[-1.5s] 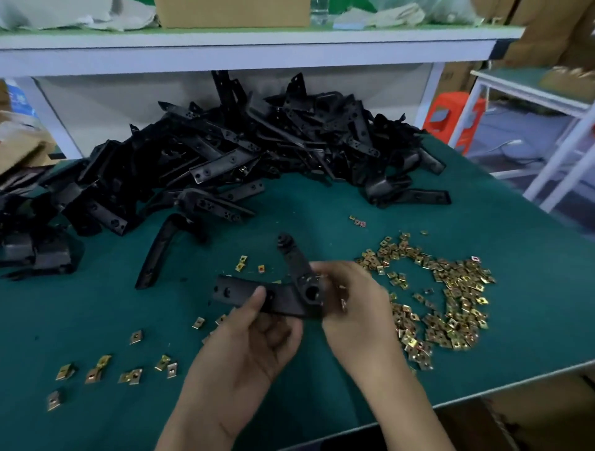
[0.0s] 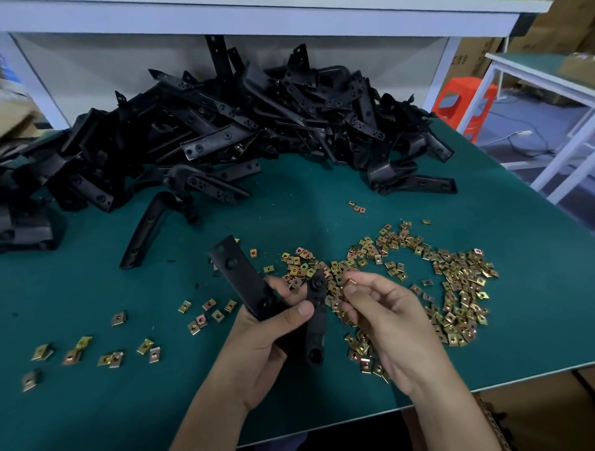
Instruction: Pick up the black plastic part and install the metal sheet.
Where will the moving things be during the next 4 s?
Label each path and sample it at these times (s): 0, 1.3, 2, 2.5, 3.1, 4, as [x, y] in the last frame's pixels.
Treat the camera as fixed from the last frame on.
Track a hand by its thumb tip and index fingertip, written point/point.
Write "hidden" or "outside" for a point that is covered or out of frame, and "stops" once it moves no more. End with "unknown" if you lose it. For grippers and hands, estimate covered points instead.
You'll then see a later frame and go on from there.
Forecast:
black plastic bracket: [279, 312] [271, 311] [270, 311] [275, 313] [277, 314] [268, 305]
brass metal clip: [350, 284] [320, 293] [319, 293] [320, 292] [321, 290] [304, 281]
left hand: [315, 313]/[292, 296] [302, 298]/[286, 287] [301, 299]/[285, 293] [304, 300]/[288, 299] [308, 301]/[291, 302] [297, 297]/[280, 290]
right hand: [344, 290]/[339, 276] [324, 297]/[315, 288] [320, 296]/[313, 291] [322, 299]/[314, 292] [323, 298]/[315, 287] [335, 316]/[335, 291]

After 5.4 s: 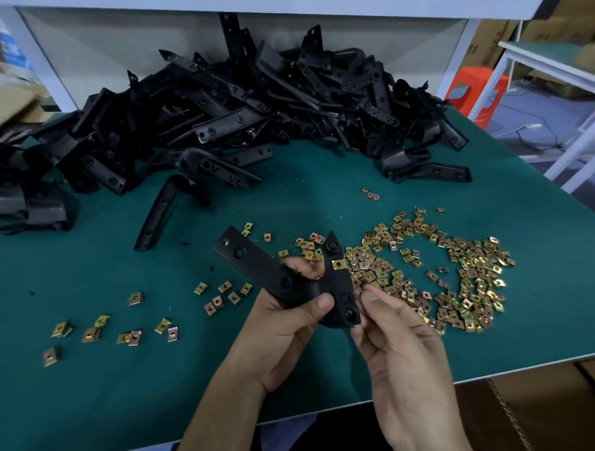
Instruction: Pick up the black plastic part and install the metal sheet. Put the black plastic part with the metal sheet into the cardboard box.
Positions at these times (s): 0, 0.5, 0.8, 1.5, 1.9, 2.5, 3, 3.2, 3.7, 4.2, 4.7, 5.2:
black plastic bracket: [299, 288] [298, 289] [296, 288] [298, 293] [312, 299] [513, 335] outside outside hidden hidden hidden hidden
black plastic bracket: [166, 195] [166, 195] [166, 195] [166, 195] [166, 195] [166, 195] [166, 195] [166, 195] [166, 195] [170, 200] [185, 209] [290, 240]
brass metal clip: [339, 264] [338, 264] [332, 261] [336, 269] [359, 284] [590, 336] hidden hidden hidden hidden hidden hidden
brass metal clip: [359, 292] [353, 295] [351, 293] [344, 302] hidden hidden hidden hidden hidden hidden hidden hidden
left hand: [333, 302]/[316, 271] [332, 302]/[312, 275] [329, 300]/[310, 278] [331, 303]/[308, 285] [345, 313]/[329, 291] [506, 323]/[473, 262] outside outside [440, 323]/[452, 306] [163, 229]/[139, 210] [168, 211]/[180, 222] [259, 250]/[266, 232]
right hand: [366, 298]/[359, 282] [361, 302]/[354, 284] [360, 301]/[351, 280] [341, 310]/[348, 290] [345, 318]/[363, 277] [560, 361]/outside outside outside [434, 343]/[449, 299] [184, 254]/[193, 219] [220, 216]/[241, 180] [329, 250]/[327, 241]

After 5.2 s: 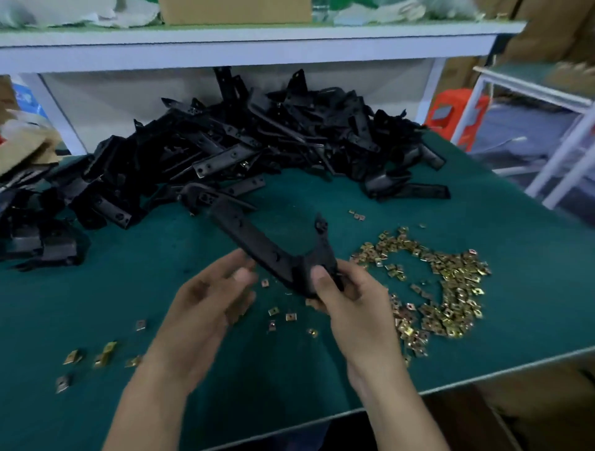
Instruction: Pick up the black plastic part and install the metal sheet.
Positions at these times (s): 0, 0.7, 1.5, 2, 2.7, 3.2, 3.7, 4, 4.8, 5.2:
black plastic bracket: [284, 262] [290, 312] [291, 313] stops
brass metal clip: hidden hidden [376, 293] [353, 296] [344, 296] [345, 292] [343, 298] [341, 299] [334, 296] [333, 296]
left hand: [250, 273]/[257, 256] [333, 308]/[327, 298] [336, 306]/[326, 294] [330, 307]/[330, 299] [330, 304]/[328, 298] [327, 306]/[330, 309] [328, 304]/[328, 311] [329, 306]/[327, 314] [323, 303]/[320, 311] [325, 303]/[319, 309]
right hand: [314, 269]/[312, 262] [370, 310]/[384, 291] [373, 300]/[370, 283] [353, 298]/[348, 286] [350, 298]/[347, 290] [345, 297]/[347, 285] [344, 302]/[340, 295] [344, 300]/[335, 292] [374, 311]/[379, 294] [377, 308]/[385, 309]

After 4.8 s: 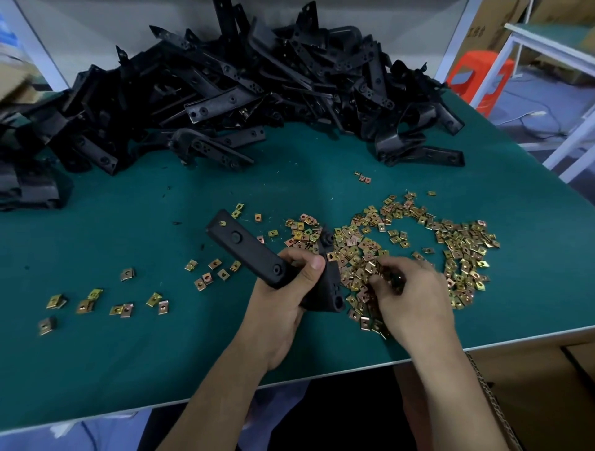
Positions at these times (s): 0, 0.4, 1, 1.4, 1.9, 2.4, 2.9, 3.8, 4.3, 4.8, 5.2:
brass metal clip: hidden hidden hidden hidden hidden hidden hidden [352, 269] [339, 275] [338, 279] [334, 295]
left hand: [320, 263]/[316, 271] [322, 262]/[315, 268] [320, 259]/[313, 265] [319, 259]/[312, 265] [319, 258]/[313, 264] [320, 258]/[313, 262] [319, 257]/[312, 261] [317, 259]/[313, 261] [331, 272]/[319, 251] [329, 273]/[317, 254] [332, 288]/[320, 268]
right hand: [371, 276]/[378, 259] [375, 273]/[384, 273] [370, 271]/[376, 265] [368, 269]/[368, 265] [363, 268]/[369, 264] [358, 270]/[366, 259] [348, 256]/[348, 257] [359, 263]/[353, 260] [349, 273]/[335, 275] [341, 277]/[333, 282] [333, 293]/[335, 309]

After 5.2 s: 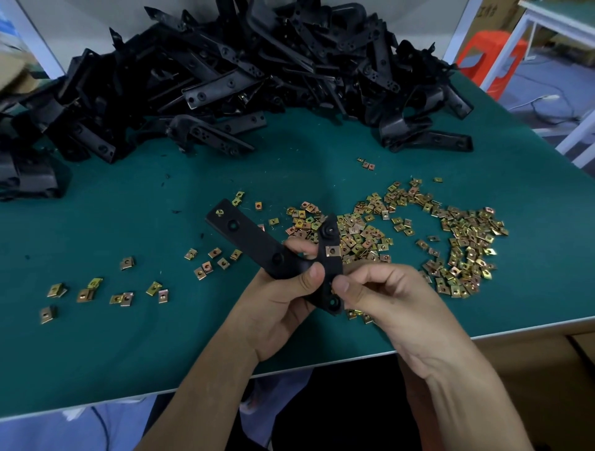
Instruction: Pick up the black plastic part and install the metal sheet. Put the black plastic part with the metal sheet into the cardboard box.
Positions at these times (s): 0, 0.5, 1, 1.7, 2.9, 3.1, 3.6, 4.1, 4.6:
black plastic bracket: [292, 267] [281, 261] [279, 263] [364, 288] hidden hidden hidden hidden hidden
black plastic bracket: [244, 123] [244, 123] [244, 123] [244, 123] [244, 123] [244, 123] [244, 123] [244, 123] [244, 136]
brass metal clip: [333, 251] [317, 234] [315, 237] [418, 277] hidden hidden hidden hidden hidden
brass metal clip: [335, 284] [330, 267] [326, 268] [426, 315] hidden hidden hidden hidden hidden
left hand: [333, 276]/[321, 255] [311, 259]/[307, 242] [311, 260]/[301, 249] [368, 277]/[349, 237] outside [569, 357]/outside [223, 236]/[226, 208] [171, 159]/[174, 134] [170, 159]/[166, 146]
right hand: [334, 282]/[336, 298] [321, 289]/[334, 264] [316, 282]/[329, 261] [394, 308]/[424, 273] outside [561, 381]/[568, 343] [234, 263]/[226, 212] [180, 148]/[212, 128] [206, 158]/[213, 146]

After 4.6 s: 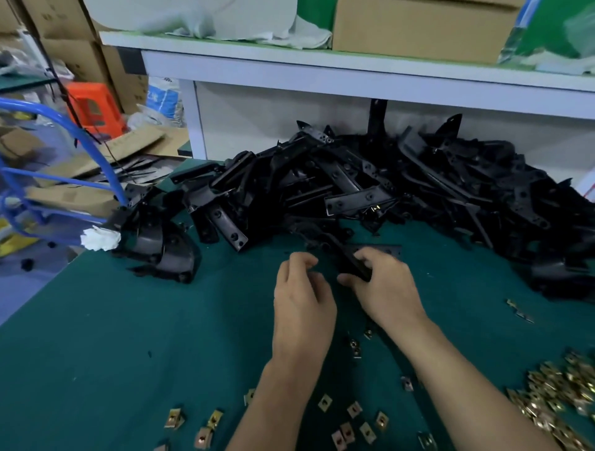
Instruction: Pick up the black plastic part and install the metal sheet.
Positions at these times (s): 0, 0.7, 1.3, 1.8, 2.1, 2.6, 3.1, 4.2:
black plastic bracket: [337, 251] [399, 341] outside outside outside outside outside outside
black plastic bracket: [379, 251] [385, 264] [392, 281] stops
left hand: [315, 272]/[317, 260] [413, 293]/[408, 299] outside outside outside outside outside outside
right hand: [341, 271]/[349, 259] [432, 408]/[431, 450] outside outside outside outside outside outside

